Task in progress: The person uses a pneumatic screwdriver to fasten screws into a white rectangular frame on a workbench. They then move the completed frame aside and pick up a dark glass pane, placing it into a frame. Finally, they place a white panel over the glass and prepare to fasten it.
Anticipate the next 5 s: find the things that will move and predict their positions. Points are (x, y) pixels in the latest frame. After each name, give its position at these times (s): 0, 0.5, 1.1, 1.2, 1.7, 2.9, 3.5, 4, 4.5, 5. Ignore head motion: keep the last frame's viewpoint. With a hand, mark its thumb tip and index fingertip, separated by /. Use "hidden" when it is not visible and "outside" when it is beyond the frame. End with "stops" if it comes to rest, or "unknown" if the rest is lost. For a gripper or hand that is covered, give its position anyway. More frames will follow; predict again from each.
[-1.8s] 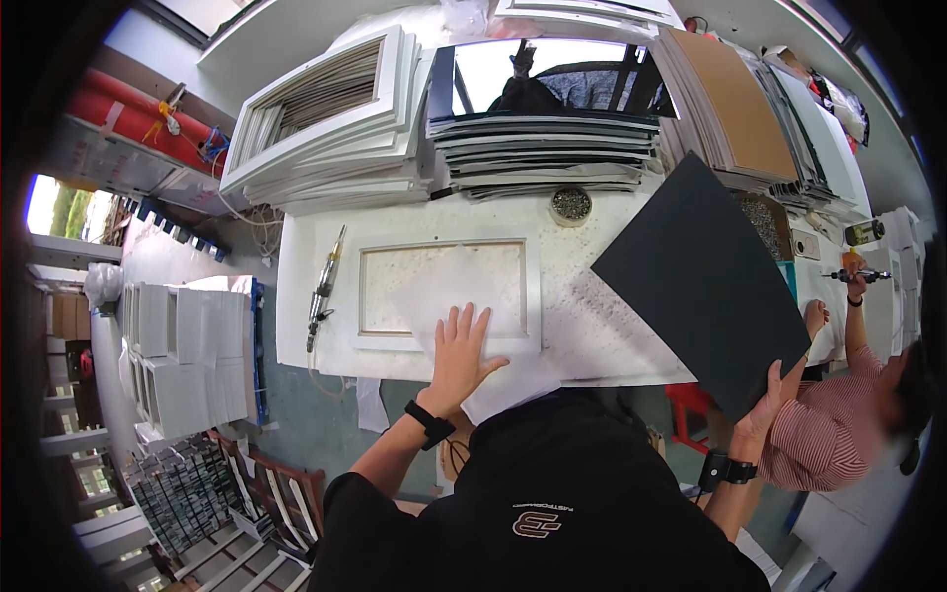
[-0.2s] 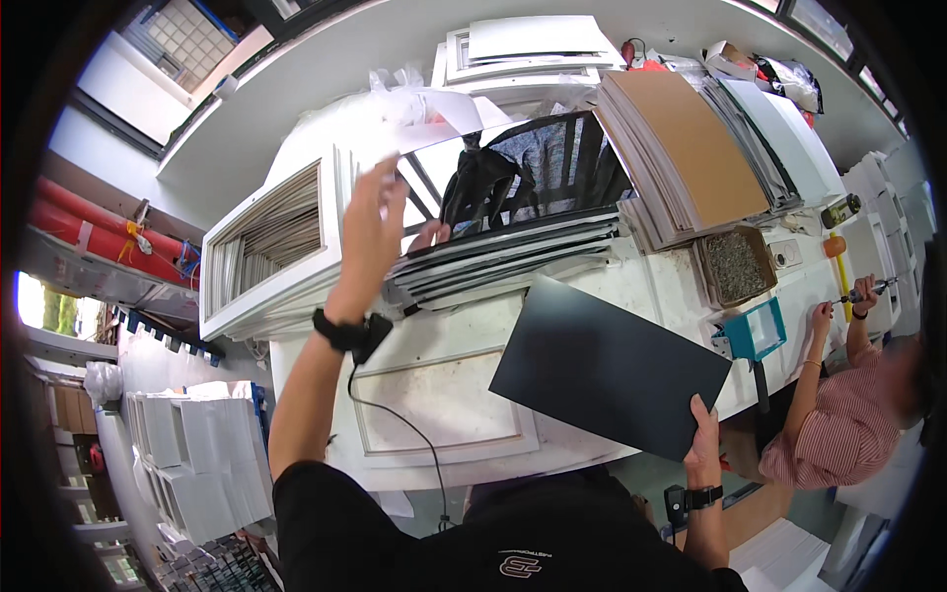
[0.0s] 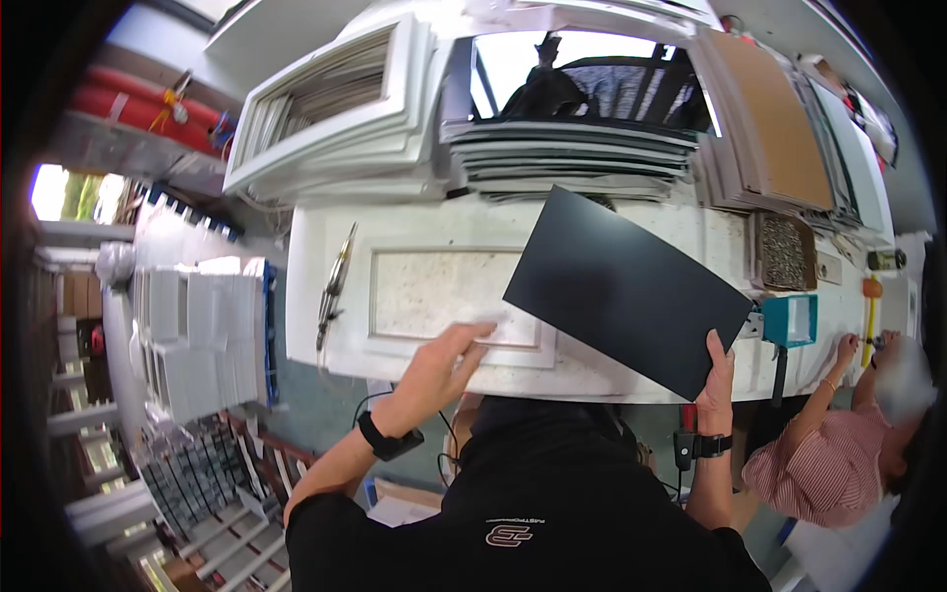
dark glass pane: (624, 289) (477, 288) (461, 292) stops
teal glue roller: (786, 321) (786, 321) (786, 321) (786, 321) (786, 321) (786, 321) (786, 321) (778, 320) (788, 308) (600, 269)
left hand: (478, 349)/(484, 328) (364, 332)/(359, 320) (371, 322)/(364, 308) (371, 322)/(364, 308) (372, 322)/(365, 308) (506, 323)/(501, 264) (526, 325)/(527, 270) (734, 341)/(738, 291) (726, 351)/(721, 318) (442, 322)/(440, 308)
right hand: (710, 331)/(702, 317) (550, 282)/(546, 279) (529, 283)/(531, 283) (526, 287)/(530, 287) (523, 279)/(555, 314) (543, 301)/(557, 305) (677, 354)/(683, 351) (765, 353)/(773, 356) (777, 348)/(782, 346) (626, 296)/(631, 289)

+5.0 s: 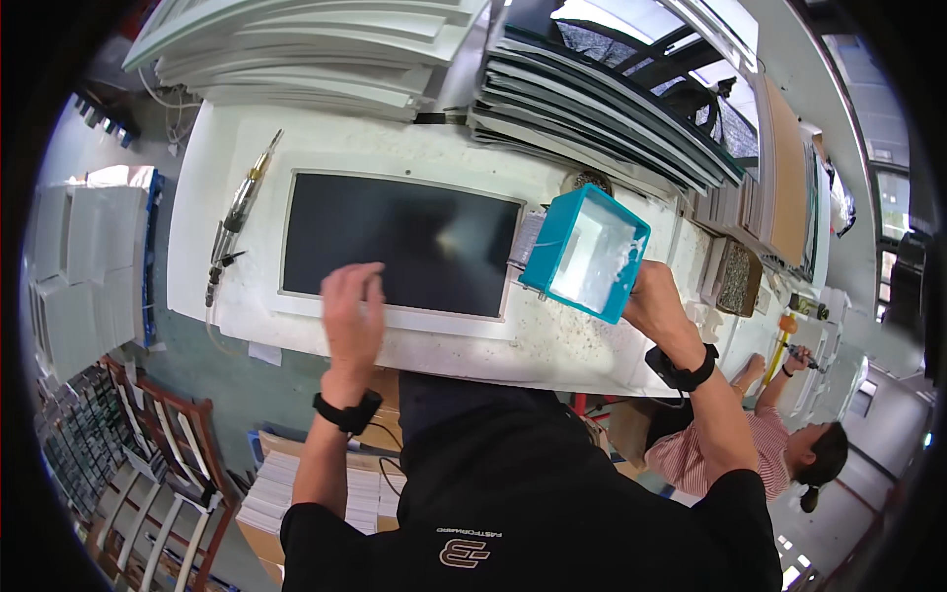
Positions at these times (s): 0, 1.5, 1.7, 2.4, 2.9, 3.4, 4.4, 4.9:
teal glue roller: (583, 253) (388, 185) (334, 170) (551, 247) (535, 276) (351, 250) (532, 239) (717, 281)
left hand: (378, 285)/(378, 267) (294, 262)/(270, 243) (295, 261)/(269, 242) (290, 255)/(267, 237) (282, 254)/(264, 237) (257, 271)/(249, 247) (276, 257)/(264, 244) (262, 256)/(254, 240)
right hand: (608, 291)/(614, 284) (432, 220)/(438, 201) (375, 205)/(386, 186) (580, 283)/(588, 274) (566, 309)/(574, 298) (390, 283)/(394, 263) (560, 281)/(569, 276) (695, 325)/(697, 323)

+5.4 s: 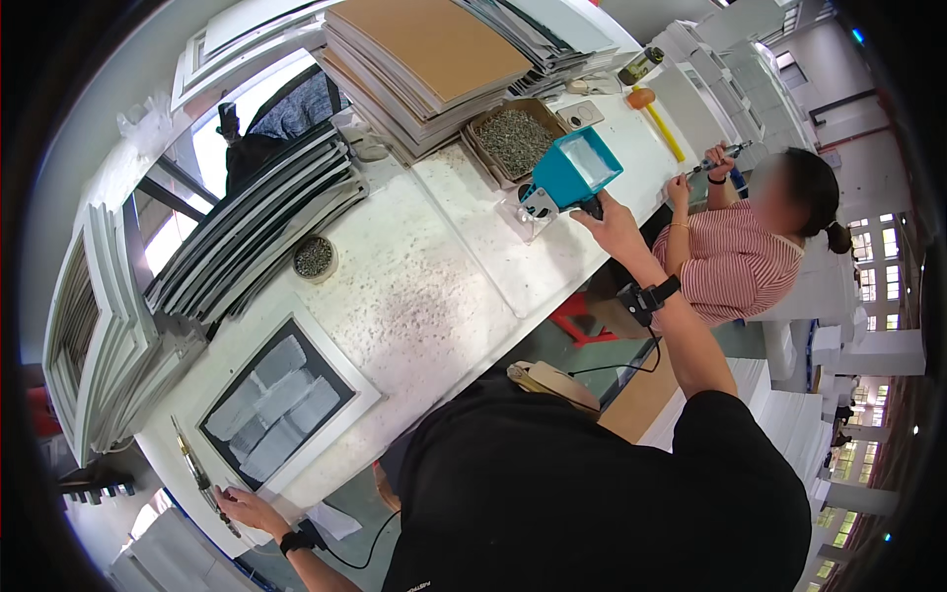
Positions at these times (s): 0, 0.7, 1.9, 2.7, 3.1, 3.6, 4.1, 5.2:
teal glue roller: (573, 172) (555, 193) stops
white and brown backing panel: (432, 44) (432, 44) (448, 5) (549, 204) (481, 320) (413, 415) (369, 426) (296, 333)
left hand: (227, 486)/(215, 483) (406, 333)/(400, 311) (446, 30)/(446, 20) (409, 299)/(376, 233) (371, 444)/(340, 420) (331, 488)/(332, 477) (280, 495)/(290, 486) (248, 497)/(241, 489)
right hand: (573, 214)/(591, 197) (555, 231)/(571, 219) (571, 229)/(578, 204) (686, 223)/(682, 205) (616, 279)/(609, 269) (521, 370)/(516, 352) (448, 383)/(432, 374) (307, 318)/(306, 274)

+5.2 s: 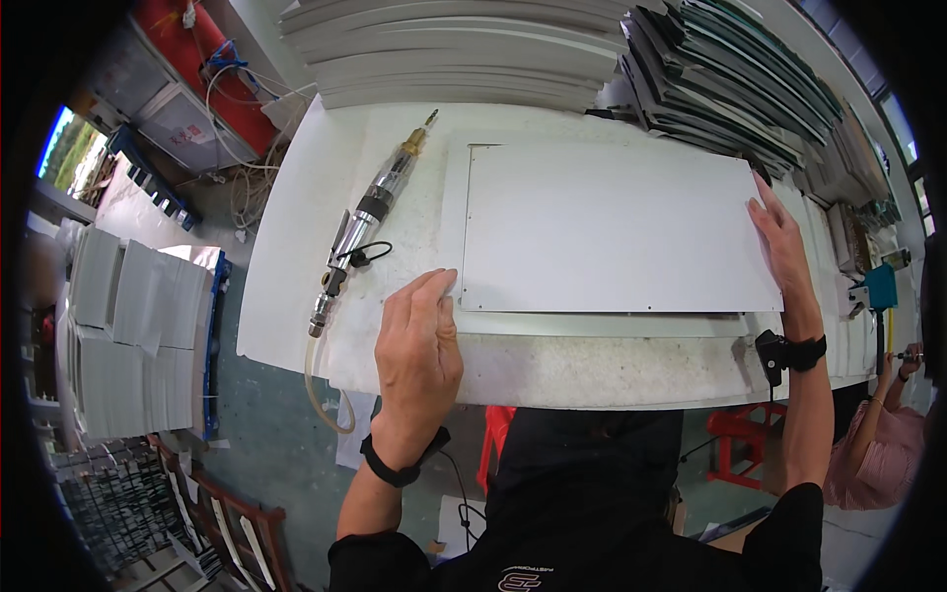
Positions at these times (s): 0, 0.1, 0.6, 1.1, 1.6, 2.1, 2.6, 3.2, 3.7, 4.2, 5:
white and brown backing panel: (618, 229) (617, 227) (612, 229) (606, 253) (587, 246) (606, 271) (616, 271) (599, 247) stops
pneumatic screwdriver: (368, 215) (368, 215) (368, 215) (368, 215) (368, 215) (368, 215) (368, 215) (368, 215) (368, 215) (368, 215) (330, 227)
left hand: (443, 298)/(447, 275) (442, 298)/(446, 276) (434, 311)/(441, 279) (423, 333)/(456, 289) (412, 334)/(447, 286) (671, 258)/(691, 191) (677, 257)/(696, 186) (524, 233)/(511, 149) (528, 236)/(510, 152) (499, 384)/(503, 298) (261, 331)/(252, 326)
right hand: (750, 202)/(749, 177) (748, 199)/(747, 175) (743, 198)/(743, 175) (713, 209)/(720, 185) (697, 245)/(711, 195) (697, 259)/(710, 204) (717, 311)/(723, 234) (729, 315)/(735, 228) (647, 310)/(604, 203) (551, 277)/(508, 159) (349, 217)/(303, 209)

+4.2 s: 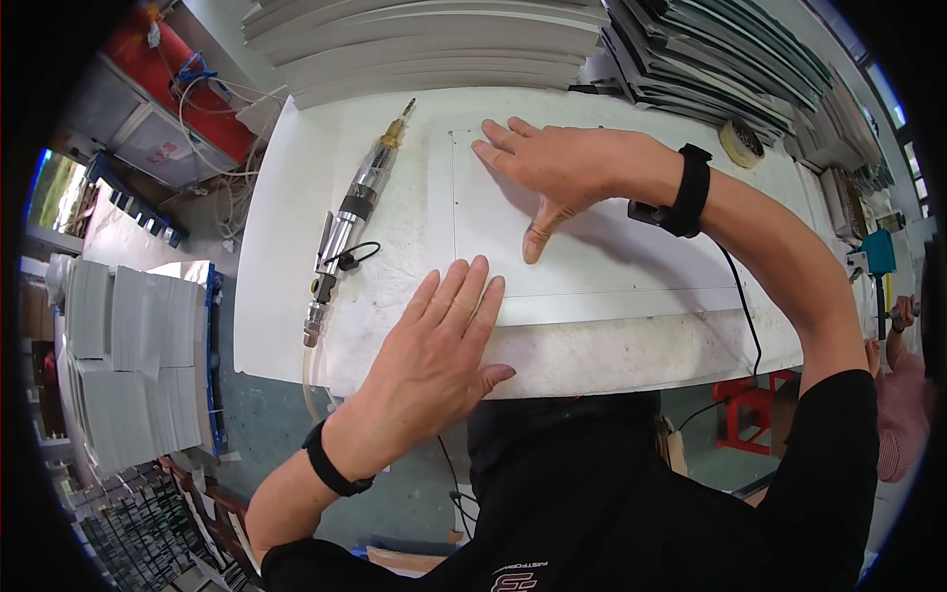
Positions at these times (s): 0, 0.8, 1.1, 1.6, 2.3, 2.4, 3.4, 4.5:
pneumatic screwdriver: (354, 210) (314, 231) (276, 157) (793, 113) (819, 163) (819, 165) (817, 180) (824, 187)
pinch of small screws: hidden hidden hidden hidden (733, 133) (732, 134) (715, 152) (638, 193)
left hand: (500, 374)/(496, 287) (255, 347)/(246, 343) (83, 403)/(68, 397) (500, 224)/(515, 205) (727, 127)/(724, 126) (726, 126)/(722, 126) (718, 157)/(717, 150) (625, 189)/(620, 184)
right hand: (544, 260)/(489, 143) (331, 219)/(283, 217) (249, 189)/(236, 164) (824, 32)/(816, 45) (825, 153)/(817, 146) (826, 154)/(819, 146) (832, 162)/(824, 154) (837, 158)/(827, 147)

